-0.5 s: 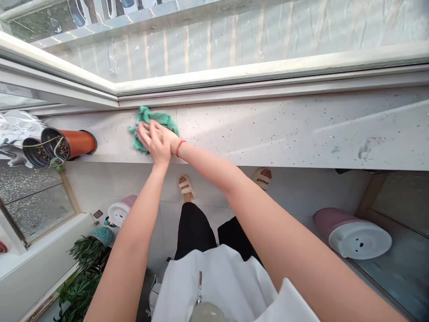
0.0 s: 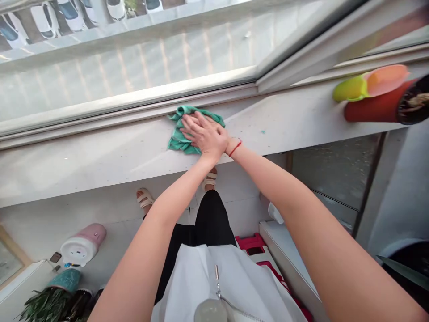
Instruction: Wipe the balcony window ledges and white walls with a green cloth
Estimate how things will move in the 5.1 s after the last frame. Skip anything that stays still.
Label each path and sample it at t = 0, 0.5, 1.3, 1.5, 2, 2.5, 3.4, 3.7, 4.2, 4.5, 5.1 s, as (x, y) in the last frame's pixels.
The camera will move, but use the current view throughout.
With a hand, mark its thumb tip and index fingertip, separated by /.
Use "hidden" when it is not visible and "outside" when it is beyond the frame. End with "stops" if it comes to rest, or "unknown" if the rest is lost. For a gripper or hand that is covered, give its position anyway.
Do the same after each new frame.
green cloth: (192, 129) (250, 140) (237, 124) (208, 98) (34, 134) (188, 106) (34, 139) (169, 111) (247, 105) (123, 129) (248, 113)
left hand: (218, 128)/(203, 112) (250, 159)/(260, 146) (168, 231)/(158, 228) (157, 231)/(148, 232) (144, 233)/(142, 232) (153, 230)/(149, 231) (146, 231)/(143, 232) (158, 229)/(153, 231) (165, 230)/(160, 233) (158, 231)/(153, 234) (157, 226)/(152, 230)

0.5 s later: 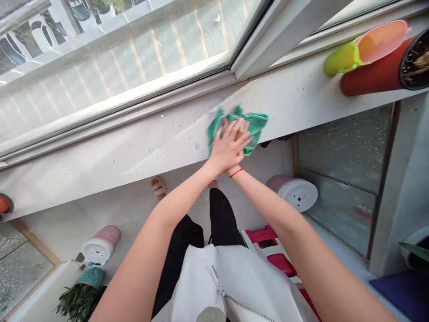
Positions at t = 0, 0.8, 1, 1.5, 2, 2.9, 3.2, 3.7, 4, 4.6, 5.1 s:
green cloth: (237, 130) (221, 115) (186, 93) (31, 150) (165, 104) (32, 155) (150, 111) (227, 94) (109, 136) (232, 102) (167, 111)
left hand: (239, 150)/(248, 134) (170, 229)/(161, 226) (160, 229)/(152, 230) (148, 231)/(147, 231) (155, 228)/(153, 230) (149, 230)/(148, 231) (160, 227)/(157, 230) (167, 227)/(163, 231) (161, 229)/(157, 232) (159, 225)/(155, 228) (156, 225)/(152, 228)
right hand: (213, 134)/(221, 118) (221, 122)/(217, 109) (177, 118)/(173, 113) (35, 165)/(18, 166) (161, 121)/(160, 117) (38, 167)/(41, 166) (149, 124)/(150, 127) (222, 86)/(221, 83) (99, 146)/(93, 135) (226, 112)/(224, 96) (149, 118)/(152, 99)

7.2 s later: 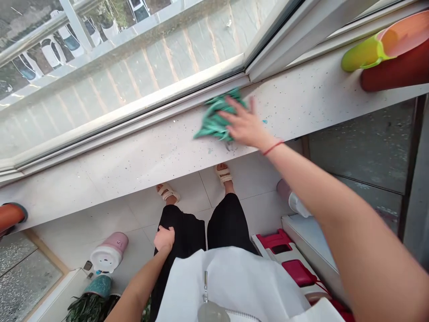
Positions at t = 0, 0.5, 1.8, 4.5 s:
green cloth: (220, 116) (148, 164) (297, 96) (160, 135)
left hand: (169, 226)/(164, 230) (169, 225)/(164, 230) (169, 224)/(164, 228) (88, 209)/(53, 198)
right hand: (226, 124)/(216, 110) (145, 177)/(138, 174) (286, 110)/(290, 90) (149, 151)/(147, 128)

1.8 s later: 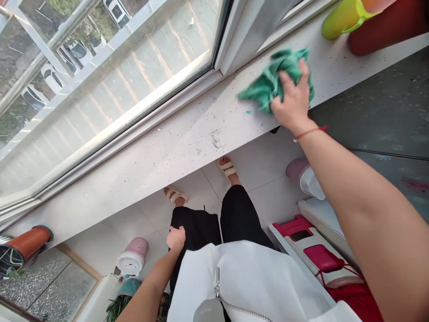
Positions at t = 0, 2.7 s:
green cloth: (280, 79) (151, 145)
left hand: (179, 226)/(175, 230) (100, 223)/(69, 218)
right hand: (271, 96)/(273, 74) (144, 162)/(138, 140)

